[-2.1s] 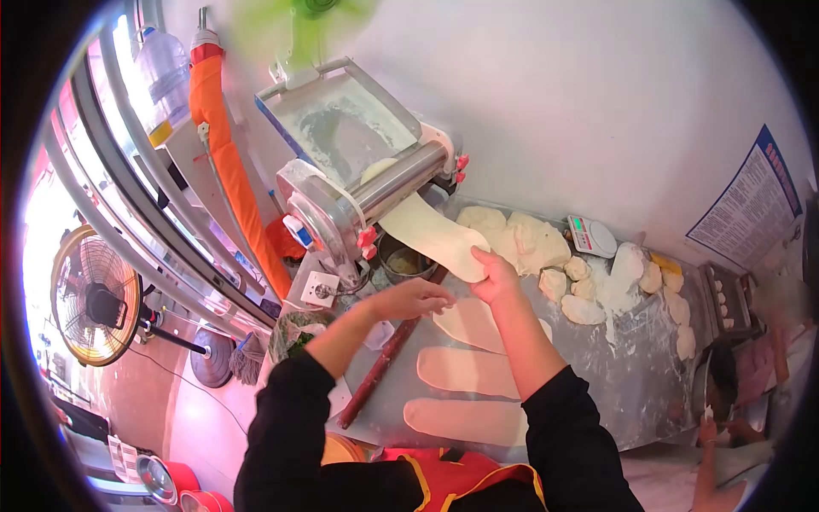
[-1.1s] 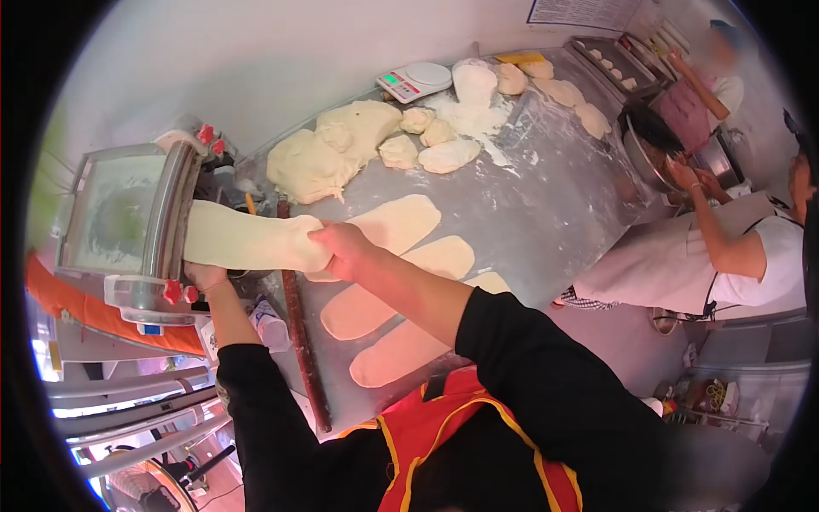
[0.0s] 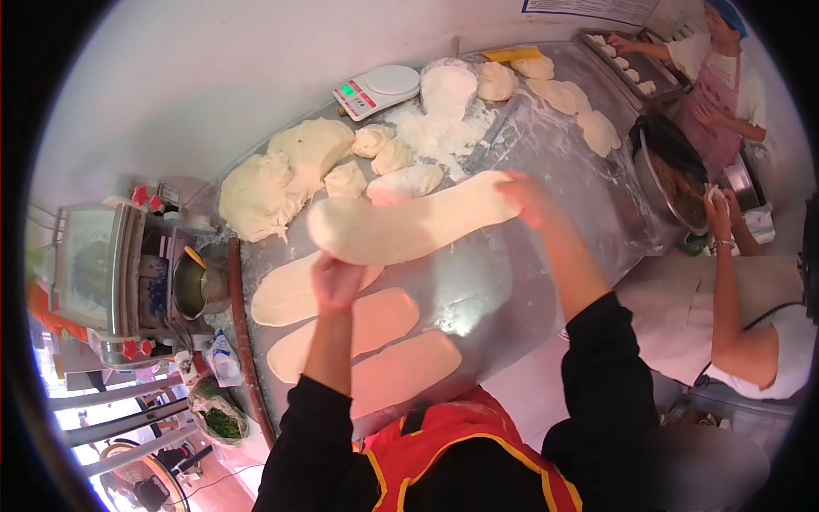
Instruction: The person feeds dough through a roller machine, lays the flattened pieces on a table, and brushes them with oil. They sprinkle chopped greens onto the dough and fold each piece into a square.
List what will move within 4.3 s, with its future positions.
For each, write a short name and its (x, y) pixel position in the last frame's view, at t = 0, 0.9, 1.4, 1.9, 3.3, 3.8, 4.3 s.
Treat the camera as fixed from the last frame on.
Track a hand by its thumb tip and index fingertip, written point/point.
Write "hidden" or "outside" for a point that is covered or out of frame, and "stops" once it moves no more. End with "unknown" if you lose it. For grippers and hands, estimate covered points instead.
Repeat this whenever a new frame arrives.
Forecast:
long flattened dough sheet: (412, 224) (459, 243) (483, 284) (441, 293) (283, 396) stops
left hand: (333, 251)/(339, 222) (371, 248)/(375, 240) (417, 249)/(418, 240) (393, 239)/(386, 221) (186, 373)/(179, 361) (210, 359)/(210, 356) (206, 313)/(207, 319)
right hand: (495, 187)/(489, 177) (508, 244)/(512, 222) (540, 315)/(544, 314) (503, 328)/(507, 319) (266, 381)/(253, 359) (188, 268)/(190, 261) (186, 272)/(197, 269)

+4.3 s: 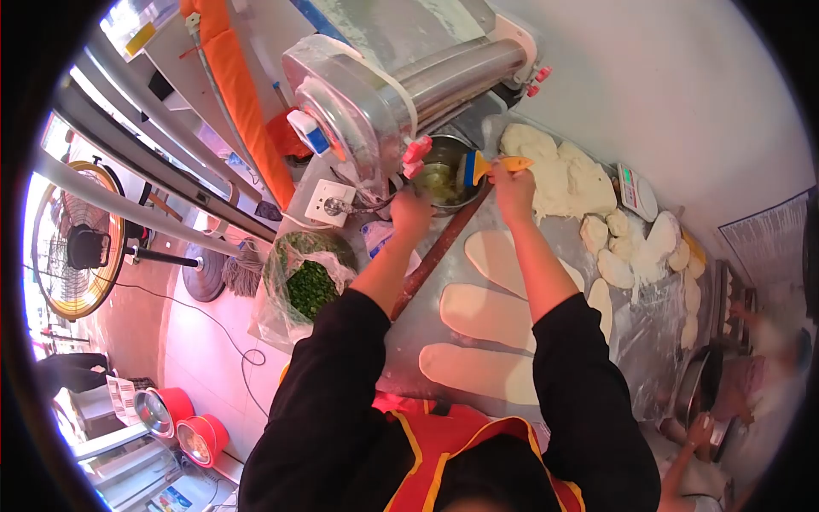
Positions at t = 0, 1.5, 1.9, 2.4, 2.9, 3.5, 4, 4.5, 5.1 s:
metal oil bowl: (444, 173) (433, 266) (404, 283) (393, 288) (373, 304) (389, 300) (393, 306) (397, 311) (480, 331)
orange and blue pastry brush: (486, 166) (594, 351) (474, 316) (590, 353) (482, 235) (607, 302) (563, 258) (578, 281) (494, 329)
left hand: (430, 195)/(416, 198) (392, 279)/(393, 283) (361, 296)/(369, 297) (348, 302)/(357, 305) (332, 316)/(340, 319) (345, 312)/(353, 314) (349, 316)/(356, 320) (354, 322)/(359, 325) (441, 330)/(434, 326)
right hand: (492, 162)/(491, 169) (601, 349)/(599, 348) (481, 320)/(488, 313) (596, 348)/(590, 349) (492, 245)/(495, 241) (611, 299)/(606, 300) (561, 266)/(561, 263) (580, 280)/(578, 281) (491, 336)/(495, 332)

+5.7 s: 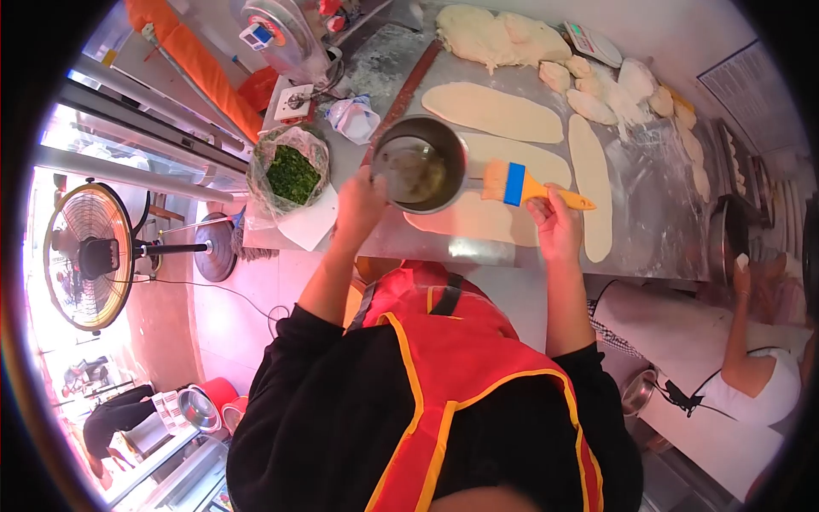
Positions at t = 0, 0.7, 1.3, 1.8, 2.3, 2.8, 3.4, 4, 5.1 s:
metal oil bowl: (418, 165) (346, 189) (350, 168) (367, 155) (400, 140) (505, 124) (537, 122) (485, 114) (439, 96)
orange and blue pastry brush: (532, 188) (425, 211) (588, 224) (516, 162) (540, 124) (522, 142) (605, 152) (602, 219) (613, 215)
left hand: (378, 177)/(373, 186) (310, 216)/(314, 221) (311, 191)/(317, 195) (325, 173)/(326, 183) (361, 152)/(357, 153) (471, 121)/(463, 120) (513, 119)/(506, 129) (454, 115)/(453, 123) (409, 101)/(413, 109)
right hand: (552, 191)/(543, 186) (441, 219)/(443, 211) (591, 215)/(589, 214) (517, 145)/(516, 145) (541, 110)/(540, 115) (522, 120)/(526, 118) (626, 150)/(626, 149) (619, 194)/(621, 196) (628, 208)/(629, 212)

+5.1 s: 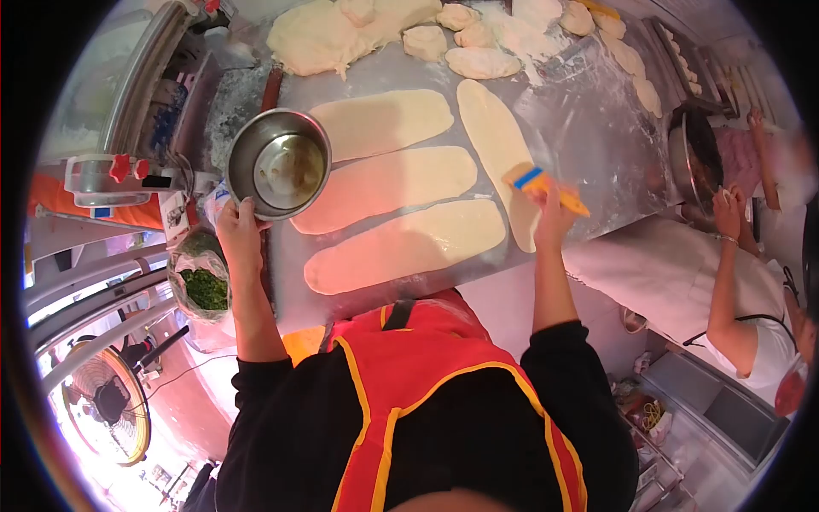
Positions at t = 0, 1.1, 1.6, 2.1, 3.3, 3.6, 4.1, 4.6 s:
metal oil bowl: (278, 164) (213, 122) (221, 117) stops
orange and blue pastry brush: (543, 186) (242, 105) stops
left hand: (246, 197)/(256, 200) (199, 157)/(208, 164) (228, 196)/(227, 197) (284, 271)/(268, 258) (292, 236)/(276, 217) stops
right hand: (553, 189)/(555, 191) (317, 137)/(320, 115) (270, 191)/(263, 187) (228, 214)/(229, 213) (396, 108)/(395, 105) (395, 109)/(397, 105) (422, 168)/(422, 159) (451, 191)/(448, 184)

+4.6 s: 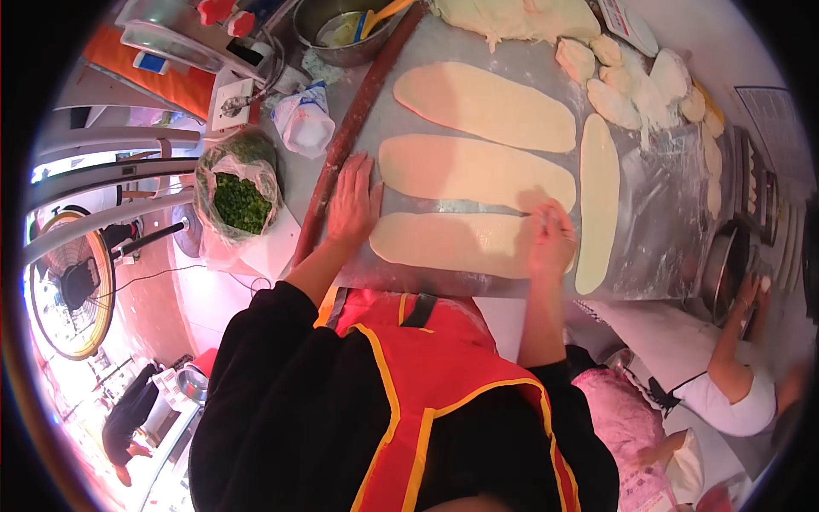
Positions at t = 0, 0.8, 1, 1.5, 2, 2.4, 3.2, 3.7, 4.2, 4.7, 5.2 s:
right hand: (556, 214)/(554, 205) (555, 263)/(553, 255) (604, 241)/(602, 234) (631, 225)/(627, 219) (631, 217)/(636, 202) (408, 159)/(399, 141) (401, 118)/(392, 118) (634, 167)/(630, 164) (625, 245)/(622, 240) (360, 144)/(356, 146) (365, 107)/(363, 115)

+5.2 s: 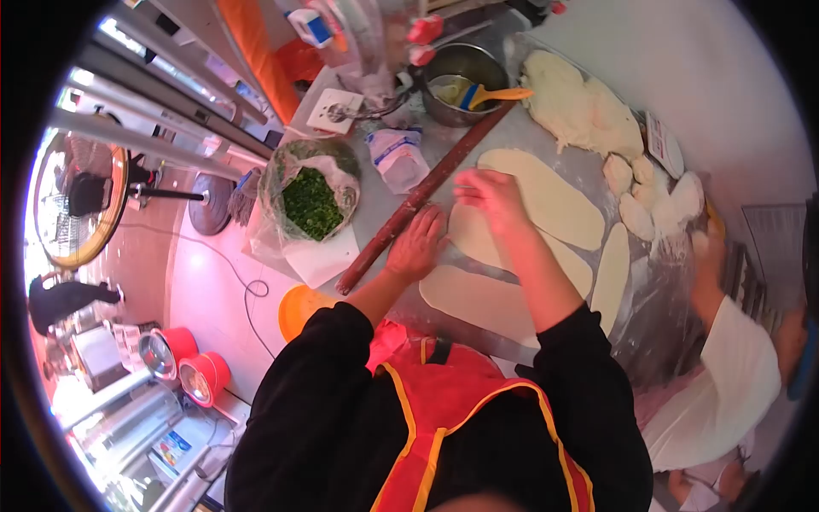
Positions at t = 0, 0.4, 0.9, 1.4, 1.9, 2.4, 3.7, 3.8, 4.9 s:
handful of chopped greens: hidden hidden hidden (306, 177) (460, 195) (538, 186) (515, 283) (504, 295) (496, 306)
right hand: (469, 171)/(460, 176) (345, 218)/(343, 201) (294, 211)/(289, 180) (295, 180)/(296, 177) (456, 186)/(450, 183) (540, 191)/(540, 178) (506, 286)/(506, 277) (498, 295)/(498, 286) (504, 310)/(507, 298)

